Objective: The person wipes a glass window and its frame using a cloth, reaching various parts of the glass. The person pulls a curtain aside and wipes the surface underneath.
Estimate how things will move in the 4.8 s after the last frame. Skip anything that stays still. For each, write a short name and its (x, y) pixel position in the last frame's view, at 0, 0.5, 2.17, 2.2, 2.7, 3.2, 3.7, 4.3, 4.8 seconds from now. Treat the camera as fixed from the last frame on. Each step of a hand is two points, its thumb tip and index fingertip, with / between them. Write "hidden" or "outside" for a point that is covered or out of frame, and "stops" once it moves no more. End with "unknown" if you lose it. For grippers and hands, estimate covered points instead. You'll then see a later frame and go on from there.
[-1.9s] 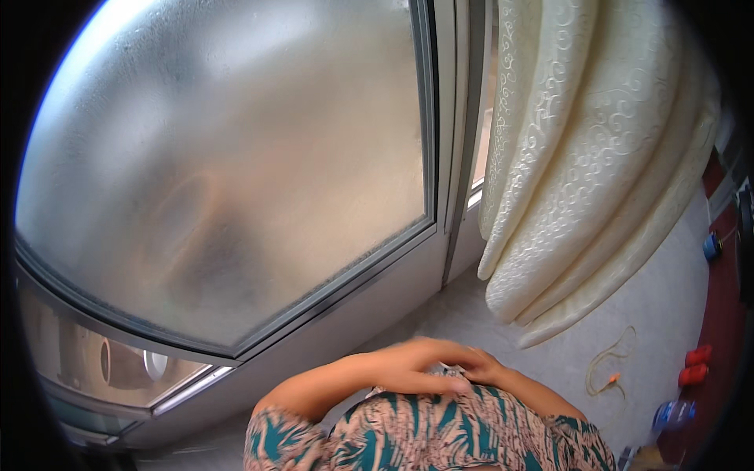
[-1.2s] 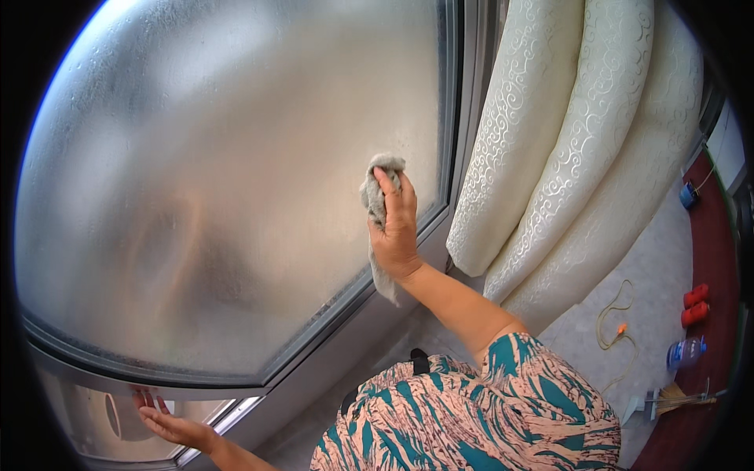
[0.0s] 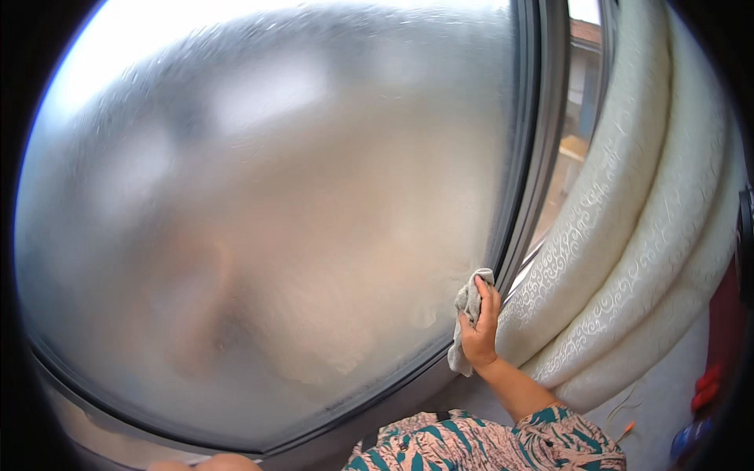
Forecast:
grey cleaning cloth: (469, 309) (450, 241) (249, 204) (248, 195) (396, 55) (447, 44) (164, 239) hidden (105, 136)
sliding glass window sash with metal frame: (265, 194) (265, 194) (265, 194) (265, 194) (265, 194) (265, 194) (251, 81) (239, 131) (245, 36)
right hand: (469, 304)/(483, 271) (435, 282)/(423, 245) (291, 239)/(235, 231) (294, 227)/(238, 220) (388, 137)/(375, 78) unknown

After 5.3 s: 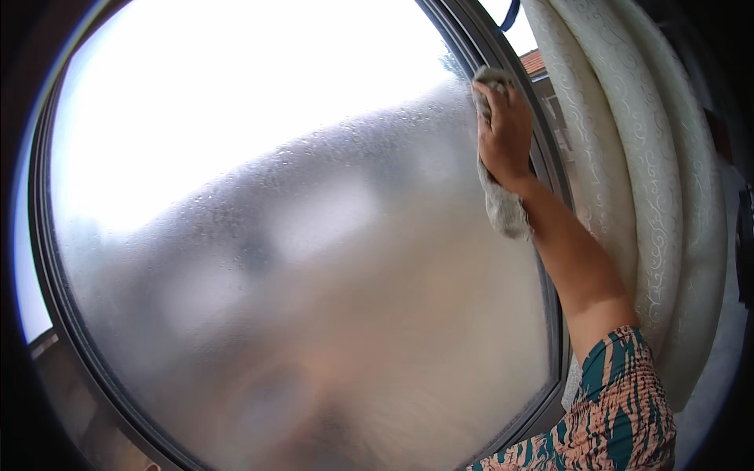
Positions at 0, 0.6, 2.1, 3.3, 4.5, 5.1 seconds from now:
grey cleaning cloth: (492, 171) (253, 171) (535, 405) (495, 451) (447, 330) (515, 438)
sliding glass window sash with metal frame: (289, 212) (270, 283) (388, 369) (354, 357) (390, 345) (388, 362)
left hand: outside outside outside outside (244, 448)/(208, 432) (243, 457)/(210, 438)
right hand: (480, 110)/(474, 83) (255, 230)/(237, 198) (554, 365)/(565, 353) (508, 427)/(521, 416) (429, 353)/(438, 316) (515, 426)/(532, 416)

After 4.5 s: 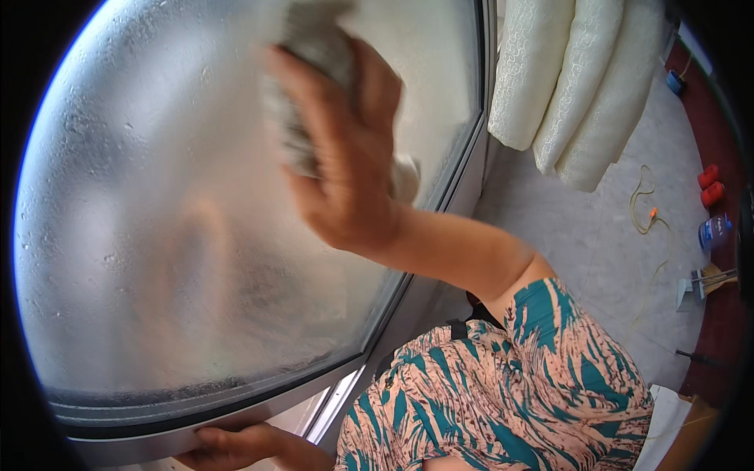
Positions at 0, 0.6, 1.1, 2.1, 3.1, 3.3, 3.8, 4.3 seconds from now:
grey cleaning cloth: (309, 82) (440, 207) (442, 169) (463, 173) (362, 181) (371, 131) (402, 291) (348, 317)
sliding glass window sash with metal frame: (218, 159) (230, 186) (218, 204) (155, 268) (224, 203) (231, 209) (240, 216) (246, 217)
left hand: (197, 432)/(169, 440) (208, 445)/(175, 450) (215, 448)/(182, 452) outside (212, 429)/(183, 426) (220, 426)/(185, 427) (223, 421)/(183, 423) (220, 412)/(183, 411)
right hand: (291, 137)/(280, 60) (436, 193)/(450, 177) (445, 152)/(460, 123) (466, 165)/(473, 150) (348, 215)/(354, 155) (355, 158)/(371, 106) (398, 303)/(410, 272) (349, 344)/(337, 330)

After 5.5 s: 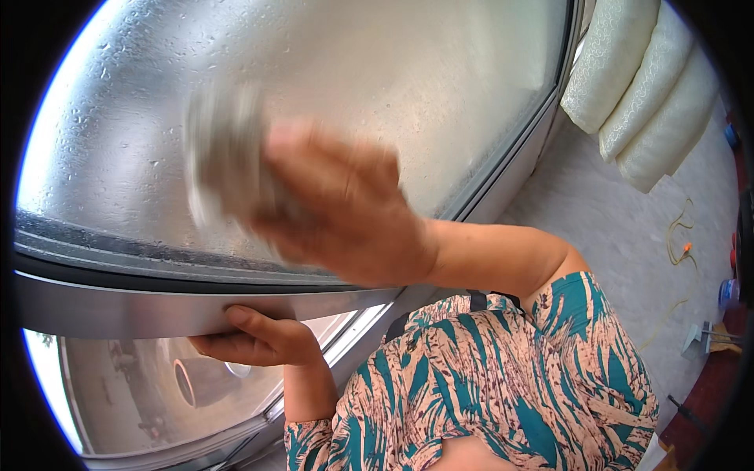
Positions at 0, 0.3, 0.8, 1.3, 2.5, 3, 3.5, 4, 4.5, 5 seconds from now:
grey cleaning cloth: (230, 153) (366, 286) (381, 286) (390, 275) (289, 344) hidden (159, 406) hidden (139, 330) (115, 405)
sliding glass window sash with metal frame: (300, 88) (247, 111) (170, 191) (38, 299) stops
left hand: (224, 315)/(180, 312) (217, 343)/(182, 331) (229, 373)/(204, 368) (260, 361)/(226, 389) (296, 344)/(266, 359) unknown
right hand: (284, 245)/(253, 226) (380, 301)/(362, 297) (410, 278)/(396, 275) (411, 273)/(403, 268) (441, 252)/(419, 239) (432, 240)/(420, 231) (429, 227)/(421, 230) (427, 231)/(419, 232) (433, 243)/(424, 238) (435, 241)/(425, 237)

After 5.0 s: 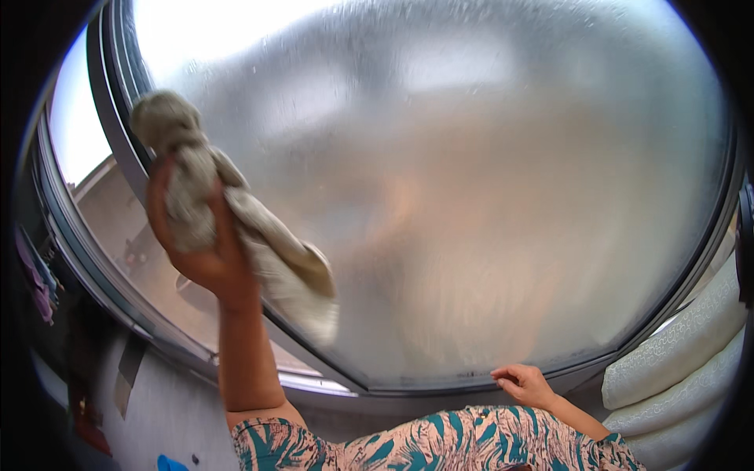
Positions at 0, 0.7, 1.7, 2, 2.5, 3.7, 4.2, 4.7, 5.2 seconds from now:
grey cleaning cloth: (218, 200) (343, 210) (643, 268) (638, 256) (459, 352) (478, 389) (500, 379) (574, 333) (490, 308)
sliding glass window sash with metal frame: (436, 147) (436, 147) (436, 147) (438, 234) (525, 225) (529, 227) (549, 211) (534, 201) (556, 173)
left hand: (203, 192)/(158, 170) (376, 217)/(300, 172) (291, 325)/(253, 310) (277, 306)/(278, 298) (351, 283)/(340, 272) (372, 297)/(351, 276) (423, 296)/(384, 270) (417, 306)/(382, 279) (421, 323)/(374, 290)
right hand: (497, 382)/(492, 375) (493, 367)/(486, 349) (640, 247)/(660, 237) (633, 244)/(658, 235) (428, 374)/(427, 371) (486, 379)/(508, 377) (511, 362)/(506, 358) (558, 338)/(586, 323) (497, 345)/(494, 337)

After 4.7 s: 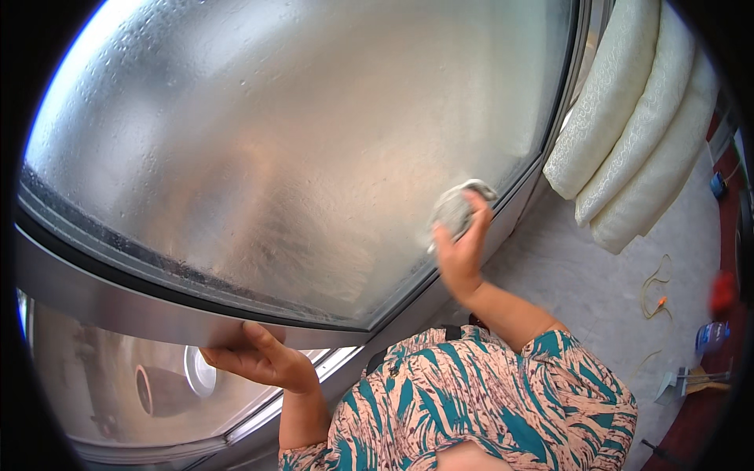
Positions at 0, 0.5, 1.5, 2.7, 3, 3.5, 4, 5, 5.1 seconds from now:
grey cleaning cloth: (456, 212) (310, 278) (556, 99) (334, 155) (489, 31) (248, 260) (171, 21) (292, 345) (307, 326)
sliding glass window sash with metal frame: (289, 118) (302, 64) (217, 90) (109, 454) outside stops
left hand: (243, 326)/(201, 325) (251, 348)/(198, 348) (216, 416)/(187, 442) (416, 309)/(421, 298) (363, 310)/(354, 315) (339, 335)/(331, 341) (339, 334)/(332, 337) (392, 340)/(389, 334) (391, 341)/(387, 335)
right hand: (441, 225)/(464, 193) (351, 304)/(334, 308) (555, 82)/(581, 59) (351, 202)/(318, 173) (473, 14)/outside (292, 268)/(257, 282) (243, 123)/(199, 111) (271, 330)/(248, 337) (324, 328)/(300, 339)

